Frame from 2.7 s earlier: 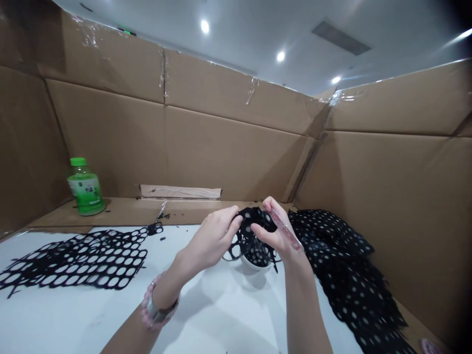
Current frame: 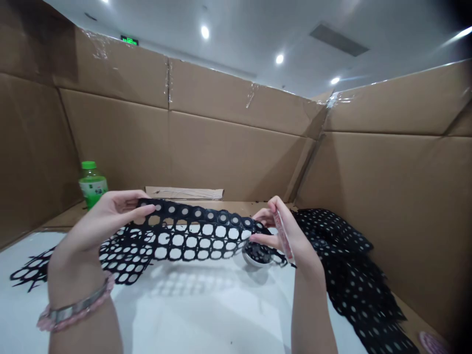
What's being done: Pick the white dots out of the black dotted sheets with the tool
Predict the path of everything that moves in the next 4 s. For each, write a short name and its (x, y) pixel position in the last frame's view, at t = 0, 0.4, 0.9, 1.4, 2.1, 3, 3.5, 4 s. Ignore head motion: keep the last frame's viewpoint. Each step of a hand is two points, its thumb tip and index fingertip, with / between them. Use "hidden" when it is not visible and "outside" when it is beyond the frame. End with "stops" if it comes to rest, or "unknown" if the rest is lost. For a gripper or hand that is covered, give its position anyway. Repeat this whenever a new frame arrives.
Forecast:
black perforated sheet: (201, 232) (230, 283) (215, 250) (218, 253) (217, 259) (206, 267) (213, 270) (230, 266)
pink craft knife tool: (284, 236) (247, 263) (283, 246) (305, 235) (278, 221) (283, 222) (289, 226) (277, 220)
left hand: (156, 212)/(154, 211) (224, 256)/(233, 235) (225, 226)/(222, 231) (225, 216)/(222, 222) (225, 217)/(227, 223) (222, 217)/(221, 227) (227, 221)/(226, 232) (234, 226)/(230, 236)
right hand: (248, 234)/(273, 216) (215, 263)/(237, 238) (239, 226)/(270, 219) (288, 206)/(275, 207) (254, 215)/(251, 223) (259, 215)/(248, 224) (278, 215)/(248, 227) (260, 212)/(243, 226)

